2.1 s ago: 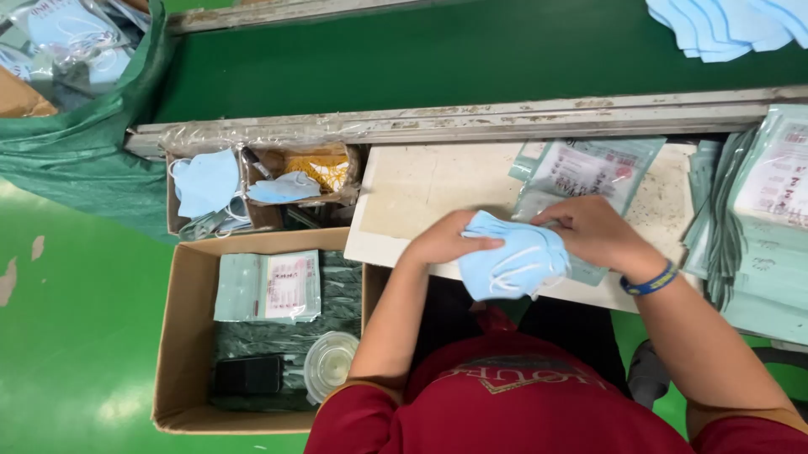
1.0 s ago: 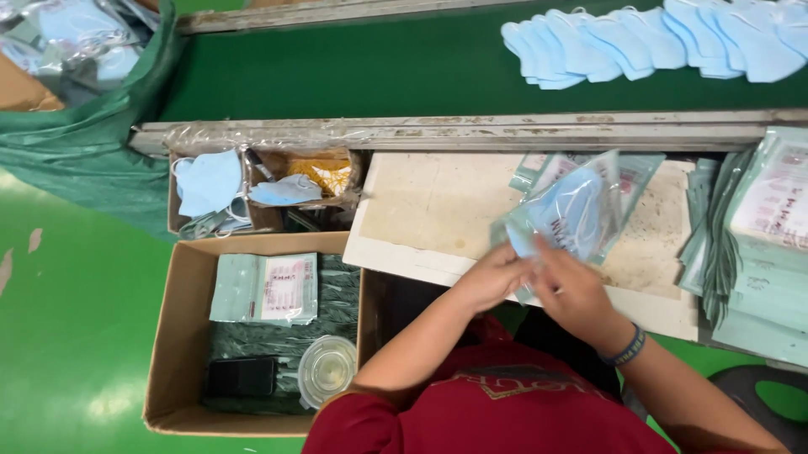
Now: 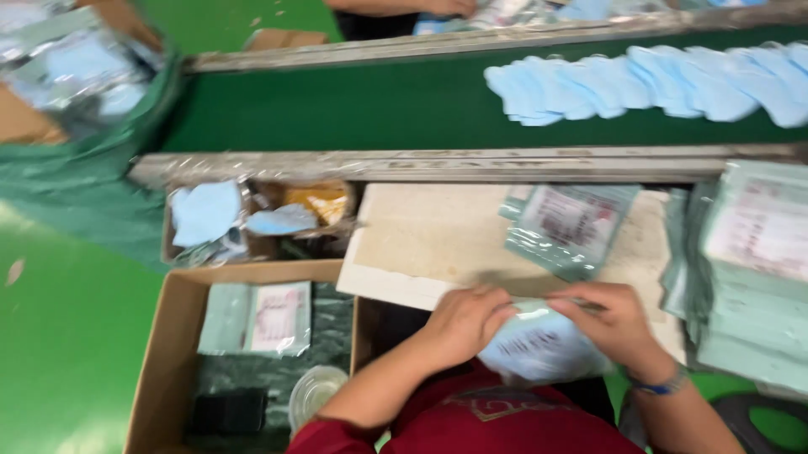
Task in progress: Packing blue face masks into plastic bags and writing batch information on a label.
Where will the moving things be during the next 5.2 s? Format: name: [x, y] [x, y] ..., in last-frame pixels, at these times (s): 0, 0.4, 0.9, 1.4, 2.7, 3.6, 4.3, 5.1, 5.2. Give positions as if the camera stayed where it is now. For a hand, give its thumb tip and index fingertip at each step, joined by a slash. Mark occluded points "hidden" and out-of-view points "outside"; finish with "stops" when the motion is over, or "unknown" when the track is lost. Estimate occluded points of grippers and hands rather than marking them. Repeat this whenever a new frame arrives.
stack of blue face masks: [540, 346] [260, 75] hidden hidden hidden hidden hidden hidden hidden
printed plastic mask bag: [540, 340] [259, 80] hidden hidden hidden hidden hidden hidden hidden
stack of blue face masks: [549, 88] [549, 88] [575, 106] [574, 73] [517, 251] [529, 314] [498, 235] [507, 298] [503, 297]
printed plastic mask bag: [571, 227] [571, 227] [571, 227] [571, 227] [571, 227] [569, 230] [561, 245] [520, 307] [516, 306]
left hand: [516, 317]/[509, 311] [198, 105]/[208, 109] [463, 151]/[452, 144] [570, 95]/[531, 69] [482, 310]/[479, 243] [531, 315]/[540, 265] [508, 252]/[511, 243] [520, 291]/[508, 263] [520, 299]/[512, 277]
right hand: [554, 311]/[548, 305] [635, 243]/[627, 237] [595, 138]/[622, 130] [564, 116]/[577, 108] [509, 286]/[512, 257] [560, 261]/[566, 257] [504, 264]/[507, 233] [541, 301]/[534, 294] [537, 299]/[535, 299]

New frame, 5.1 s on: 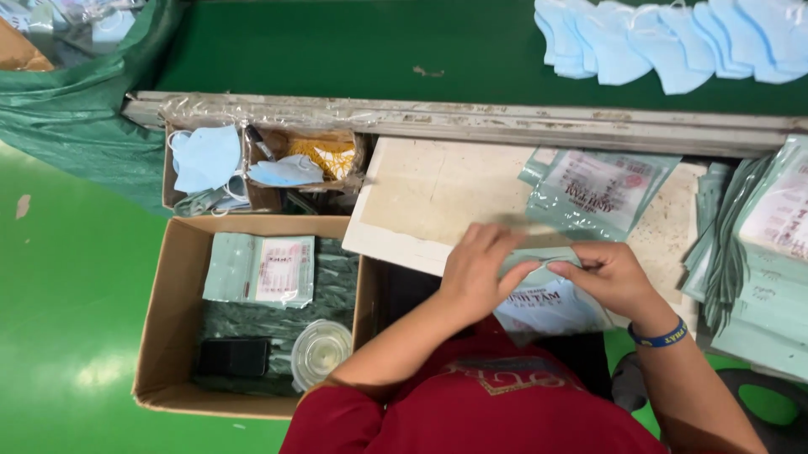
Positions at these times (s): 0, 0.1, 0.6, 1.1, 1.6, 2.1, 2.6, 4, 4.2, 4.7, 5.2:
stack of blue face masks: [549, 303] [544, 302] [462, 219] hidden hidden hidden hidden hidden hidden hidden hidden
printed plastic mask bag: [549, 295] [545, 294] [465, 215] hidden hidden hidden hidden hidden hidden hidden hidden
stack of blue face masks: hidden hidden [765, 35] [765, 35] [759, 32] [594, 18] [575, 1] [501, 212] [497, 211] stops
left hand: [535, 263]/[523, 232] [534, 272]/[526, 248] [410, 199]/[415, 190] [399, 197]/[394, 180] [431, 203]/[426, 186] [446, 182]/[435, 166] [582, 15]/outside [491, 256]/[484, 178] [491, 257]/[479, 175] [488, 235]/[488, 210] [484, 252]/[480, 193]
right hand: [554, 271]/[547, 263] [551, 269]/[549, 269] [580, 227]/[576, 219] [631, 106]/[656, 81] [772, 49]/outside [575, 60]/[617, 42] [575, 38]/[592, 24] [502, 240]/[518, 192] [502, 247]/[509, 200] [548, 207]/[544, 209] [495, 244]/[504, 209]

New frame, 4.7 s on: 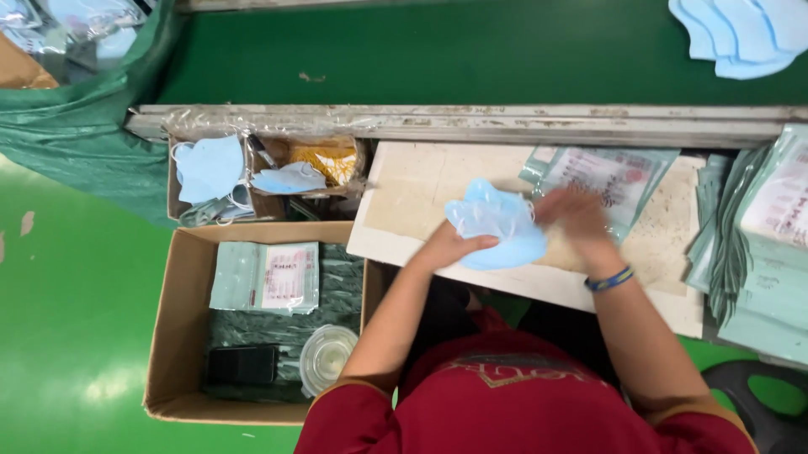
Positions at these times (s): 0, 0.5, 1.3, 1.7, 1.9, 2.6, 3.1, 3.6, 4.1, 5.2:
stack of blue face masks: [497, 227] [498, 226] [535, 245] [500, 236] [561, 284] [564, 289] [513, 230] [514, 242] [536, 203] [550, 307]
printed plastic mask bag: [606, 183] [606, 183] [606, 183] [606, 183] [578, 195] [584, 200] [597, 201] [564, 198] [588, 206] [536, 310]
left hand: [491, 245]/[491, 219] [488, 261]/[483, 202] [494, 304]/[512, 257] [499, 244]/[487, 231] [557, 279]/[574, 236] [549, 282]/[563, 266] [519, 226]/[520, 217] [507, 241]/[513, 218] [523, 223]/[527, 212] [535, 266]/[531, 260]
right hand: [552, 215]/[548, 216] [499, 254]/[508, 217] [558, 268]/[560, 246] [604, 235]/[599, 225] [578, 236]/[577, 227] [590, 209]/[578, 208] [542, 221]/[547, 194] [566, 221]/[566, 192] [519, 246]/[520, 207] [587, 259]/[583, 250]

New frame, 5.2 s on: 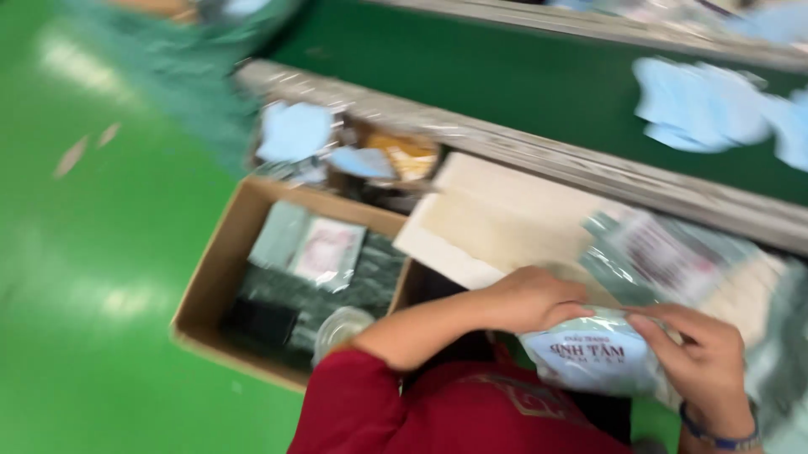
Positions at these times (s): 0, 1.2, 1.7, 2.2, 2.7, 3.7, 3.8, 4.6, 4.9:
stack of blue face masks: [701, 106] [681, 95] [531, 258] [530, 297] [553, 290] [577, 334] [580, 333] [552, 282] [564, 264]
printed plastic mask bag: [663, 259] [663, 259] [663, 259] [663, 259] [663, 259] [664, 260] [663, 263] [602, 236] [632, 255]
left hand: [583, 312]/[579, 305] [667, 106]/[639, 69] [508, 281]/[522, 219] [519, 288]/[528, 256] [526, 311]/[535, 277] [569, 332]/[584, 308] [564, 328]/[580, 311] [551, 274]/[553, 255] [555, 279]/[560, 256]
right hand: [637, 322]/[634, 312] [710, 116]/[737, 110] [525, 287]/[526, 247] [531, 301]/[538, 280] [519, 327]/[523, 296] [622, 267]/[609, 263] [625, 272]/[612, 268] [594, 277]/[591, 252] [551, 286]/[569, 259]

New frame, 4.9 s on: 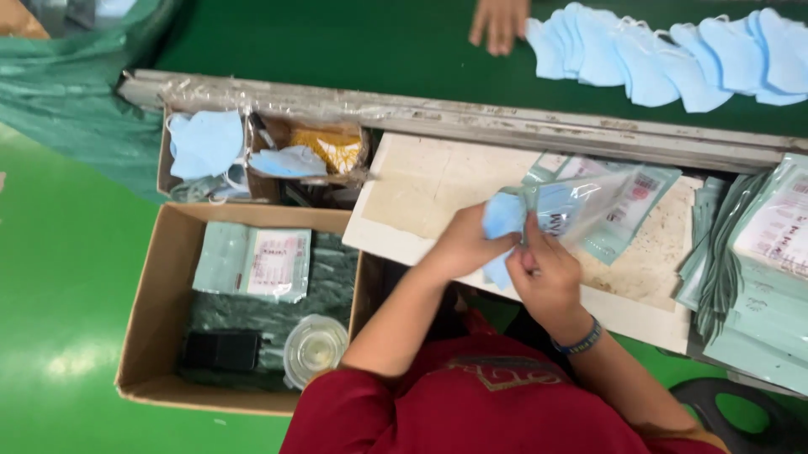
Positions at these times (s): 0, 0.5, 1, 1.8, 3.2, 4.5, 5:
stack of blue face masks: [520, 224] [517, 207] [526, 201] [558, 325] hidden hidden hidden
printed plastic mask bag: [578, 208] [558, 194] [541, 191] [562, 319] hidden hidden hidden
stack of blue face masks: hidden hidden [764, 52] [764, 52] [764, 52] [585, 53] [541, 127]
left hand: [515, 240]/[516, 215] [505, 222]/[498, 200] [522, 235]/[524, 221] [548, 296]/[548, 258] [427, 212]/[422, 192] [583, 45]/[528, 50] [533, 151]/[534, 90]
right hand: [513, 248]/[525, 217] [507, 250]/[516, 208] [527, 249]/[528, 212] [562, 287]/[552, 277] [605, 158]/[621, 127] [613, 72]/[636, 59] [577, 168]/[580, 120]

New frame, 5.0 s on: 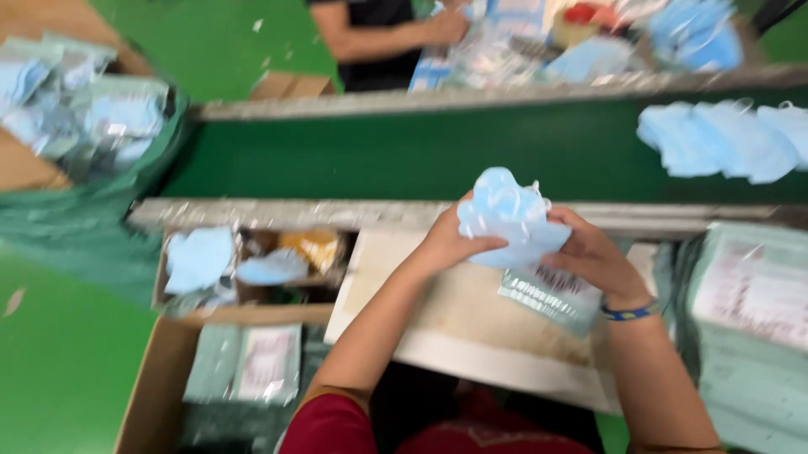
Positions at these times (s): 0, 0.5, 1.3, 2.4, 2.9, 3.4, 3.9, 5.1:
stack of blue face masks: [510, 222] [479, 316] [495, 346] [536, 342] [513, 294] [517, 328] [556, 391] [370, 179]
printed plastic mask bag: [553, 290] [553, 290] [553, 290] [576, 276] [556, 302] [521, 342] [519, 417] [340, 189]
left hand: [503, 247]/[498, 193] [476, 339]/[464, 290] [488, 389]/[469, 319] [518, 340]/[528, 313] [512, 308]/[514, 296] [499, 357]/[521, 346] [551, 408]/[564, 395] [309, 193]/[298, 172]
right hand: [547, 256]/[543, 214] [489, 336]/[484, 302] [523, 305]/[520, 290] [556, 270]/[545, 270] [504, 313]/[510, 277] [497, 372]/[476, 336] [531, 422]/[520, 380] [576, 284]/[571, 281]

